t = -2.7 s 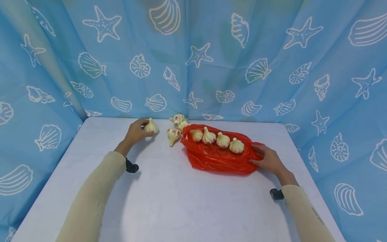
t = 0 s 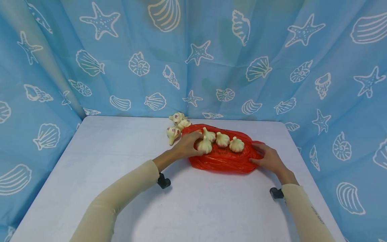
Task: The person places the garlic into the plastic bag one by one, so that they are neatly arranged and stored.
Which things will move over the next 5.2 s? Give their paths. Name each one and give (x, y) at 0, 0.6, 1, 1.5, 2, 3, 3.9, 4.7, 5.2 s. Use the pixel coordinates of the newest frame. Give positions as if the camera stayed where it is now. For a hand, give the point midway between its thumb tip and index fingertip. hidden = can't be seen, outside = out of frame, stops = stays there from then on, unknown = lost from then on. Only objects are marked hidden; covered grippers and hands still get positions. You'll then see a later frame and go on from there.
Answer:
left hand: (208, 144) (205, 145) (203, 146) (202, 145) (203, 144) (202, 146) (202, 145) (190, 129) (179, 137)

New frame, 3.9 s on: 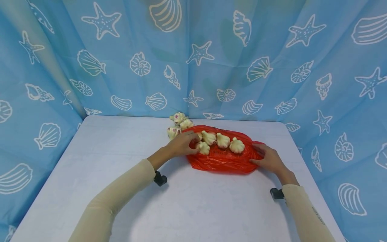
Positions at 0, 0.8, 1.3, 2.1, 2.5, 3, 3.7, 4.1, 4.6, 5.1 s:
white garlic bulb: (174, 133) (175, 135) (175, 136) (175, 138) (175, 139) (166, 131) (163, 133) (161, 134) (161, 134) (165, 125)
left hand: (202, 145) (190, 129) (180, 137) (180, 138) (178, 138) (173, 132) (168, 132) (168, 133) (168, 133) (171, 126)

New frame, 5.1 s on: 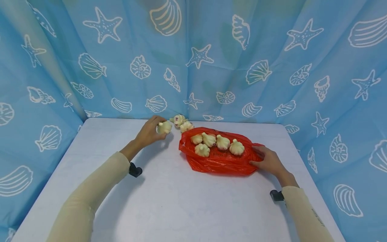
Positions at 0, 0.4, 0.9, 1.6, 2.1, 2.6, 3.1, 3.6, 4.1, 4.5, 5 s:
white garlic bulb: (165, 127) (178, 122) (197, 124) (219, 155) (219, 151) (218, 154) (217, 153) (213, 152) stops
left hand: (171, 128) (183, 123) (203, 125) (218, 139) (222, 151) (223, 153) (220, 153) (216, 151) stops

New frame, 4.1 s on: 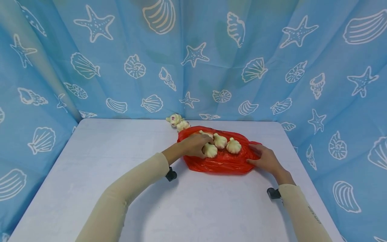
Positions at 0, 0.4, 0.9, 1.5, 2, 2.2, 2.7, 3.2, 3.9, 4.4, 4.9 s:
left hand: (213, 150) (214, 148) (213, 148) (211, 144) (203, 130) (198, 124) (178, 118) (173, 117) (177, 118) (180, 119) (177, 117)

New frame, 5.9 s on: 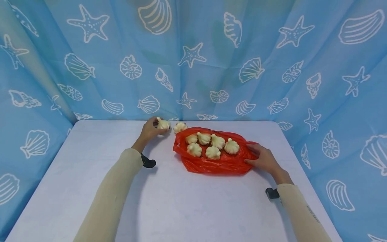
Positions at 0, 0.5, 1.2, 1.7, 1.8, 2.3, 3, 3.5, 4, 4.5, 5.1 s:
white garlic bulb: (163, 125) (164, 128) (169, 122) (180, 117) (182, 117) (200, 120) (221, 138) (234, 149) (232, 153) (226, 153) (222, 152)
left hand: (169, 124) (170, 128) (175, 122) (185, 117) (188, 117) (205, 120) (226, 137) (237, 147) (236, 152) (229, 152) (226, 150)

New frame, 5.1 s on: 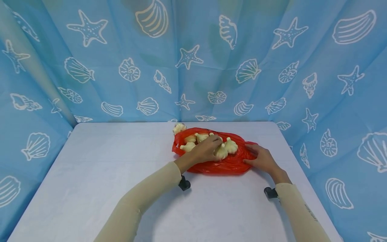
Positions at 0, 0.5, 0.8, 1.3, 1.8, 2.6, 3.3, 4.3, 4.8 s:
white garlic bulb: (180, 128) (180, 128) (180, 128) (180, 128) (180, 128) (180, 128) (180, 128) (179, 129) (173, 122)
left hand: (224, 151) (220, 152) (220, 151) (220, 150) (218, 147) (198, 119) (178, 121) (179, 124) (177, 121)

